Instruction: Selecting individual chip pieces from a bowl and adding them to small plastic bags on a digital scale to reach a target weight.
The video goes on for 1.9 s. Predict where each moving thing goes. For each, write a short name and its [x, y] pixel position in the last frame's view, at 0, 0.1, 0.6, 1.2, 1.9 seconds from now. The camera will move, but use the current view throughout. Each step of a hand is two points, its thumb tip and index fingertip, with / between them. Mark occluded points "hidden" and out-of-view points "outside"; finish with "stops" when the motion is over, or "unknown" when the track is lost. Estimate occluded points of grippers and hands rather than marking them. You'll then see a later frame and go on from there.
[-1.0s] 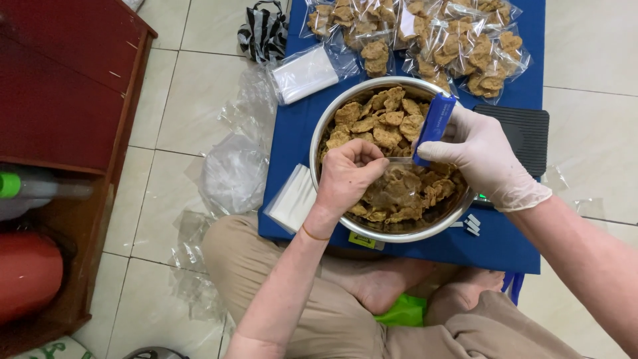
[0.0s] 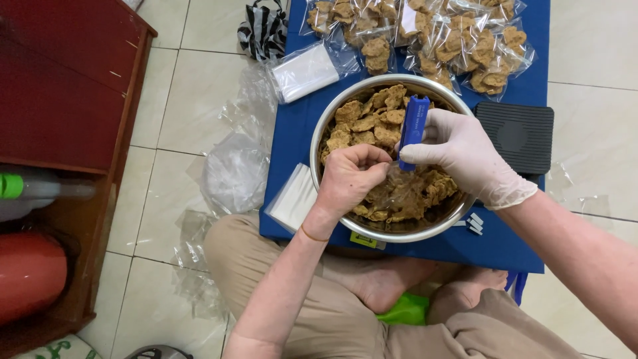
blue handheld bag sealer: [413, 132] [412, 132] [410, 134] [418, 121] [426, 126]
small clear plastic bag of chips: [398, 188] [397, 189] [397, 190] [394, 185] [387, 181]
right hand: [393, 156]/[404, 135] [393, 156]/[403, 135] [391, 161]/[401, 136] [420, 140]/[428, 106] [409, 176]/[399, 152]

